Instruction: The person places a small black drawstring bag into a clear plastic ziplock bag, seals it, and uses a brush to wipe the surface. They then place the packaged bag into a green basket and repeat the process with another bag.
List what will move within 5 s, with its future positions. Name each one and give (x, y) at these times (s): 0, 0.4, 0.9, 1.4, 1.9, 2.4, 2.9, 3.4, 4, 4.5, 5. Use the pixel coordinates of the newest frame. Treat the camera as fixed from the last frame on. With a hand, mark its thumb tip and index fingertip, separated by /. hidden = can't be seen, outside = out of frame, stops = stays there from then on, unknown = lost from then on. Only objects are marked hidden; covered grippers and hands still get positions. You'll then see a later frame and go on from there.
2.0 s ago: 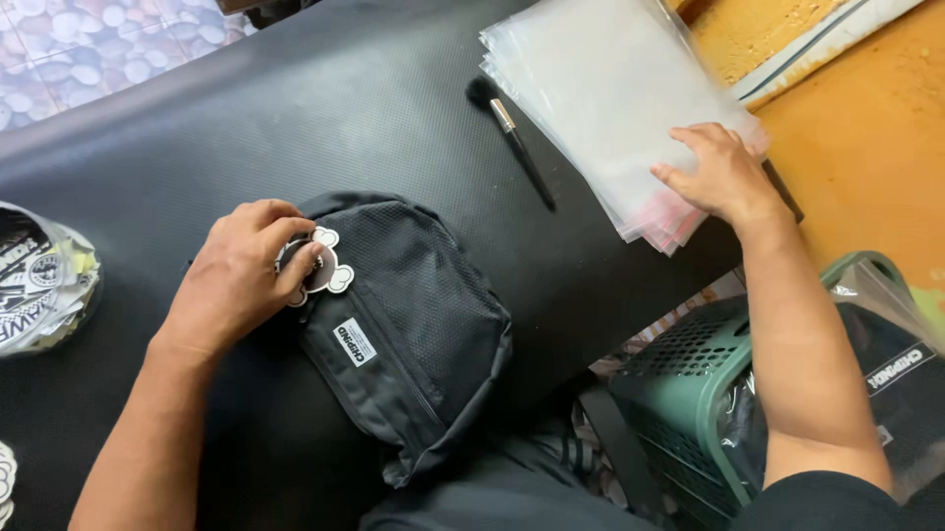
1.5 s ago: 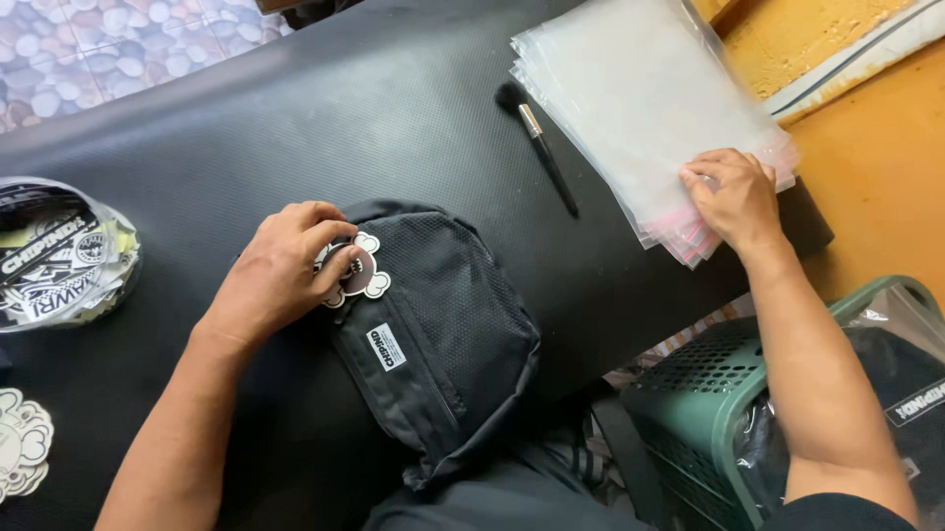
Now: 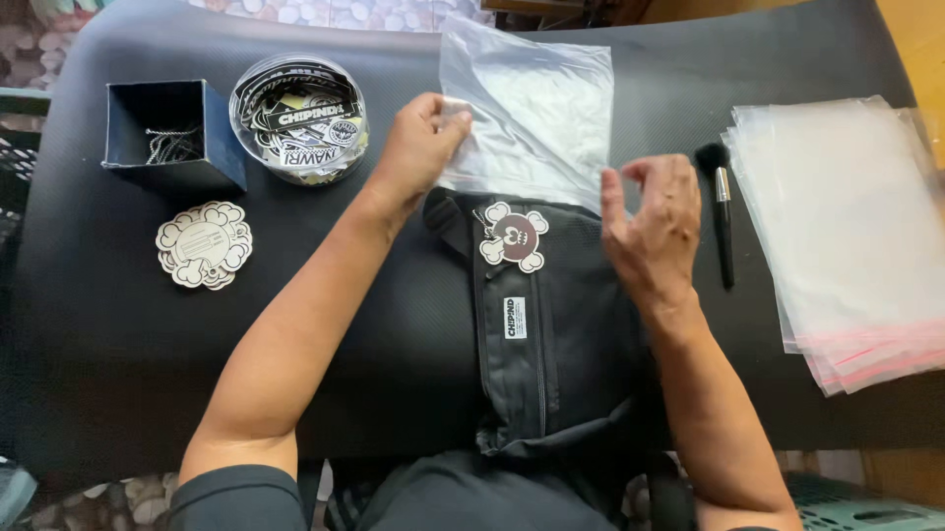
small black bag with skull tag: (549, 317) (551, 319) (570, 337) (597, 339) (613, 333) (603, 331) (592, 330) (576, 318) (539, 306) (522, 302) (525, 284)
clear plastic ziplock bag: (527, 118) (503, 115) (497, 125) (490, 120) (493, 121) (506, 115) (504, 121) (504, 121) (488, 122) (484, 118) (502, 125)
left hand: (470, 115)/(469, 116) (430, 113)/(416, 104) (432, 146)/(416, 99) (481, 187)/(477, 173) (484, 195)/(476, 207) (497, 181)/(491, 182) (494, 185)/(491, 178) (513, 201)/(504, 203) (517, 209)/(509, 211) (529, 203)/(535, 186) (558, 203)/(561, 201)
right hand: (610, 173)/(630, 182) (591, 244)/(613, 223) (635, 290)/(627, 255) (674, 303)/(674, 268) (693, 297)/(700, 262) (680, 292)/(687, 260) (674, 289)/(677, 257) (662, 275)/(665, 246) (622, 279)/(641, 246) (610, 275)/(620, 243) (613, 261)/(627, 241)

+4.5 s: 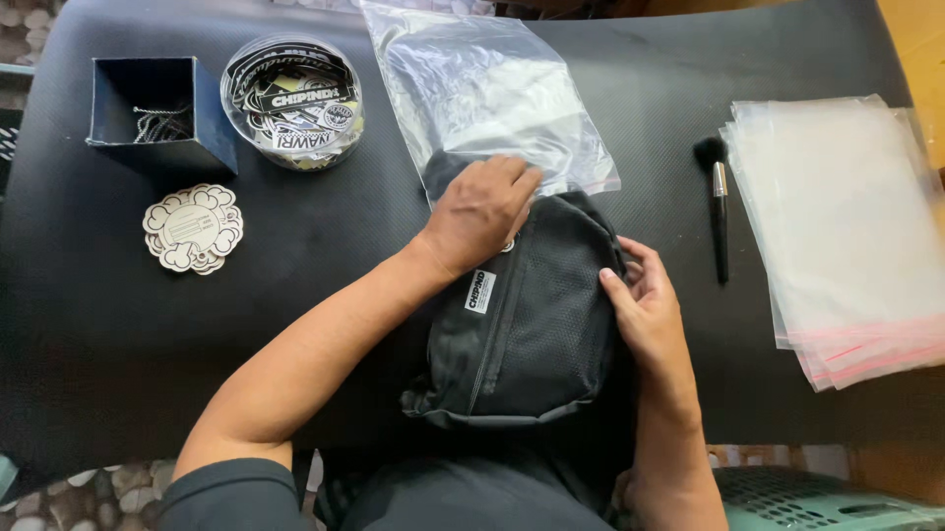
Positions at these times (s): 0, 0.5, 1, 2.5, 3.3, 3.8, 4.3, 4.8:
small black bag with skull tag: (520, 295) (523, 277) (510, 265) (514, 259) (502, 228) (503, 230) (506, 237) (510, 235)
clear plastic ziplock bag: (487, 106) (504, 113) (500, 113) (519, 126) (465, 115) (473, 113) (473, 107) (482, 101)
left hand: (530, 195)/(536, 178) (559, 195)/(562, 194) (573, 196)/(557, 204) (445, 229)/(440, 217) (444, 225)/(436, 205) (445, 227)/(433, 207) (516, 170)/(522, 150) (524, 166)/(523, 147)
right hand: (609, 270)/(620, 238) (612, 257)/(626, 237) (600, 253)/(624, 218) (566, 296)/(600, 257) (559, 317)/(555, 274) (583, 156)/(585, 137) (560, 176)/(596, 132) (582, 157)/(587, 145)

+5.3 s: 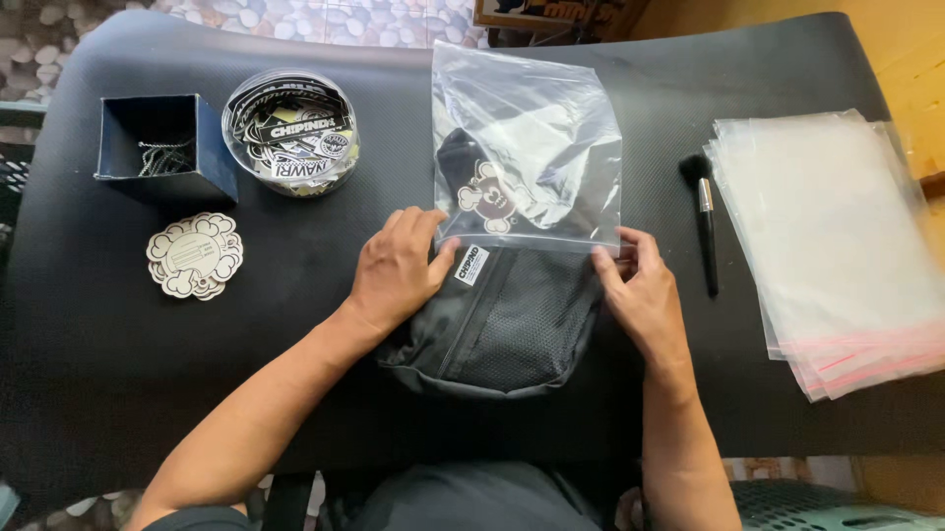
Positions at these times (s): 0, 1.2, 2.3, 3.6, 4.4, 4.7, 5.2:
small black bag with skull tag: (509, 268) (508, 240) (505, 237) (501, 208) (507, 262) (507, 236) (512, 228)
clear plastic ziplock bag: (526, 150) (512, 145) (506, 146) (506, 162) (511, 215) (510, 203) (511, 192)
left hand: (454, 245)/(441, 219) (443, 243)/(454, 221) (438, 221)/(418, 200) (436, 245)/(434, 241) (431, 312)/(438, 295) (428, 306)/(434, 287) (442, 317)/(448, 284)
right hand: (597, 252)/(617, 232) (533, 359)/(552, 297) (578, 219)/(588, 203) (550, 310)/(531, 284) (545, 379)/(521, 363) (570, 332)/(543, 324) (558, 341)/(558, 305)

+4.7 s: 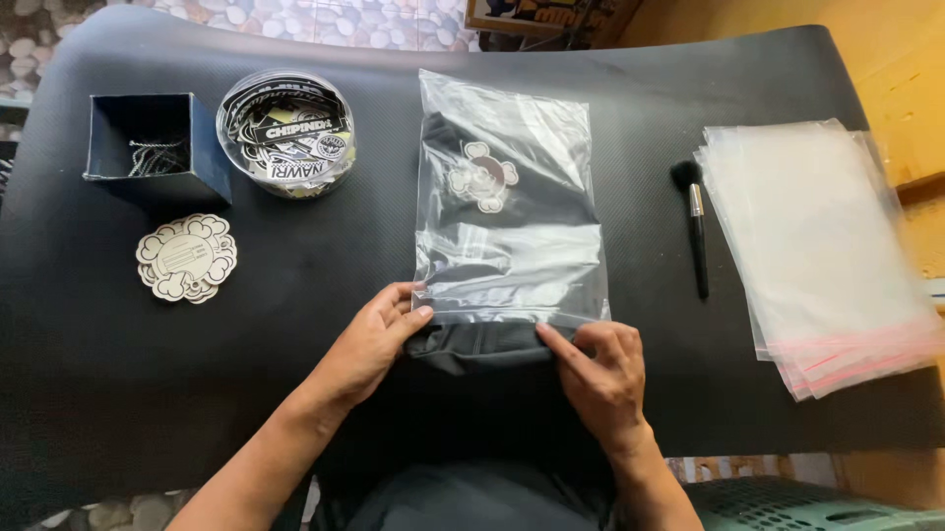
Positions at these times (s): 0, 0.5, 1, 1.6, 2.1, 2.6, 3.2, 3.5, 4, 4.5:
small black bag with skull tag: (506, 239) (512, 231) (514, 226) (514, 225) (512, 207) (506, 197) (498, 216) stops
clear plastic ziplock bag: (509, 207) (510, 196) (513, 198) (514, 193) (511, 190) (508, 194) (499, 216) stops
left hand: (428, 309)/(433, 289) (442, 319)/(447, 287) (455, 319)/(454, 289) (448, 299)/(449, 299) (437, 301)/(435, 311) (435, 315)/(424, 281) (432, 332)/(438, 324) (415, 331)/(423, 346) (443, 348)/(446, 344) (454, 343)/(464, 339)
right hand: (569, 334)/(542, 327) (555, 343)/(557, 308) (539, 336)/(517, 310) (537, 329)/(511, 307) (536, 313)/(519, 300) (541, 303)/(542, 284) (552, 320)/(532, 304) (553, 330)/(536, 316) (561, 338)/(555, 329) (550, 343)/(556, 312)

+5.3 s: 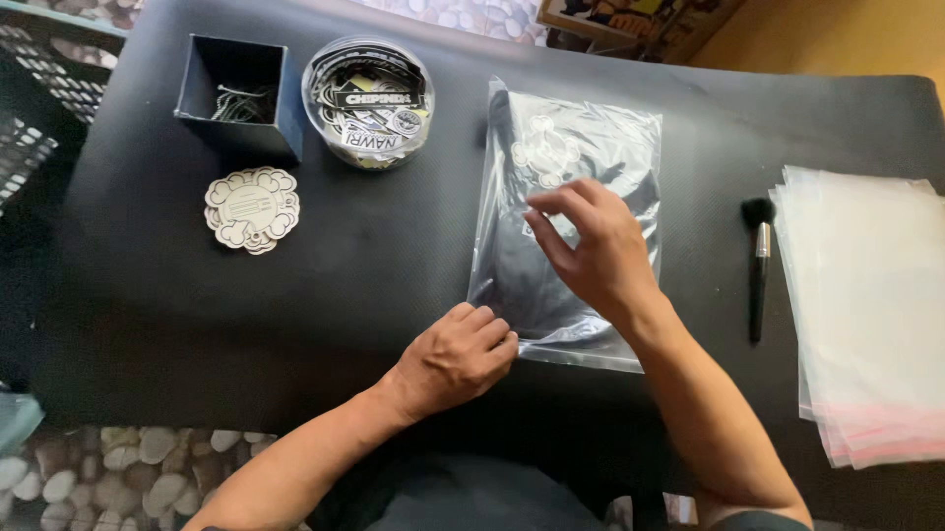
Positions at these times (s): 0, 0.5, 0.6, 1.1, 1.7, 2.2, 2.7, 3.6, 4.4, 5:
small black bag with skull tag: (569, 226) (569, 226) (569, 226) (569, 226) (569, 226) (569, 226) (569, 226) (561, 274) (566, 324) (526, 295)
clear plastic ziplock bag: (569, 229) (573, 219) (572, 218) (572, 216) (563, 225) (575, 228) (576, 234) (559, 268) (562, 320) (523, 295)
black rectangular logo sticker: (380, 99) hidden hidden hidden (557, 267) (572, 297) (577, 260) (581, 289) (611, 298) (547, 257)
left hand: (516, 348)/(506, 344) (509, 345)/(501, 349) (509, 344)/(501, 350) (506, 340)/(499, 349) (528, 332)/(522, 324) (555, 326)/(547, 321) (489, 345)/(497, 325) (537, 239)/(522, 211) (518, 416)/(473, 380) (524, 154)/(495, 151)
right hand: (528, 217)/(530, 205) (393, 98)/(403, 118) (389, 115)/(385, 108) (390, 94)/(389, 94) (572, 297)/(566, 285) (555, 318)/(565, 296) (616, 396)/(615, 377) (678, 346)/(705, 323) (674, 219)/(663, 218) (674, 213)/(704, 217)

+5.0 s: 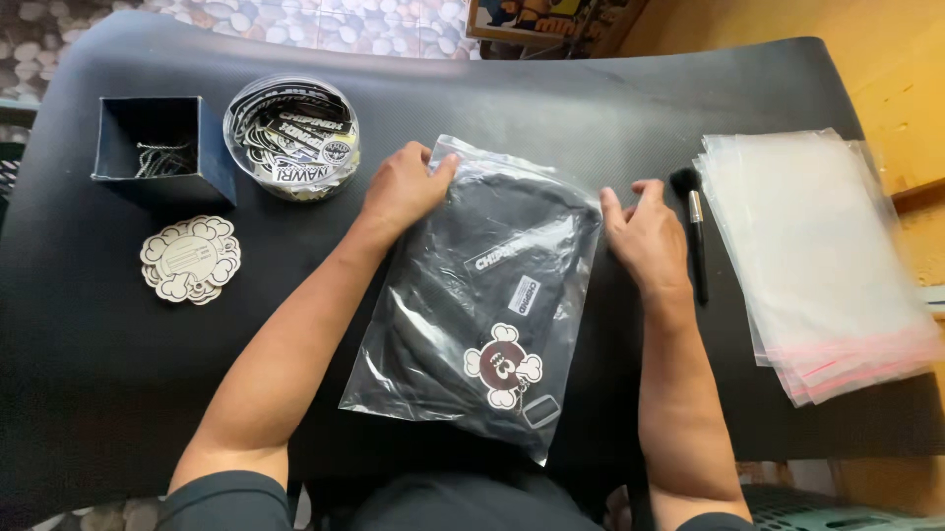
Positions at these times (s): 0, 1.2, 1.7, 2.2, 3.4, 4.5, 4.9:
small black bag with skull tag: (484, 295) (511, 299) (507, 311) stops
clear plastic ziplock bag: (480, 295) (510, 301) (506, 310) stops
black rectangular logo sticker: (498, 255) (515, 255) (513, 270) stops
left hand: (455, 160)/(429, 162) (507, 165)/(498, 160) (503, 168)/(495, 165) (502, 175)/(492, 170) (500, 181)/(493, 173) (504, 177)/(493, 168) (505, 173)/(493, 172)
right hand: (605, 192)/(635, 192) (553, 166)/(558, 166) (548, 174)/(549, 166) (556, 175)/(561, 163) (523, 179)/(525, 166) (518, 187)/(523, 174) (519, 187)/(522, 173)

